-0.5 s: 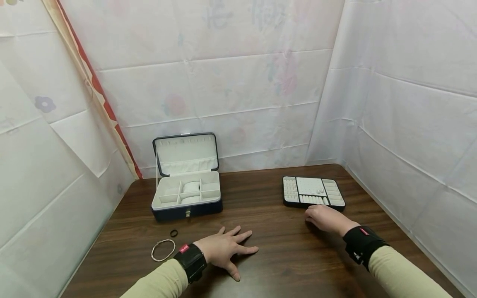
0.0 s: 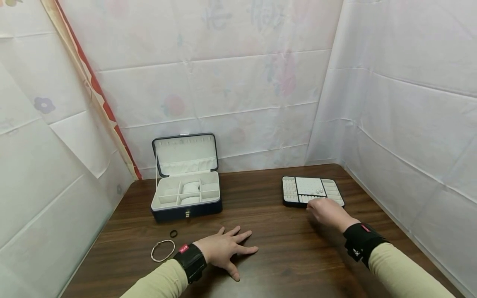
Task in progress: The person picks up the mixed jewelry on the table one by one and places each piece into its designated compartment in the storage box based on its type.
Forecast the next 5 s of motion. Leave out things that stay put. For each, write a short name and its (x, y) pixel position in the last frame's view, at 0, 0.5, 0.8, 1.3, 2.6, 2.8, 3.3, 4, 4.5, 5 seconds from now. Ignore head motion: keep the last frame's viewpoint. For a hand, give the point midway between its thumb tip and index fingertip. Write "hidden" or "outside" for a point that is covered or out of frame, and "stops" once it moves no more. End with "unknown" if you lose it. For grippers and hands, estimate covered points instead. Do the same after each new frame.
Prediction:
right hand: (304, 212) (305, 207) (305, 204) (307, 202) (305, 200) (306, 200) (304, 199) stops

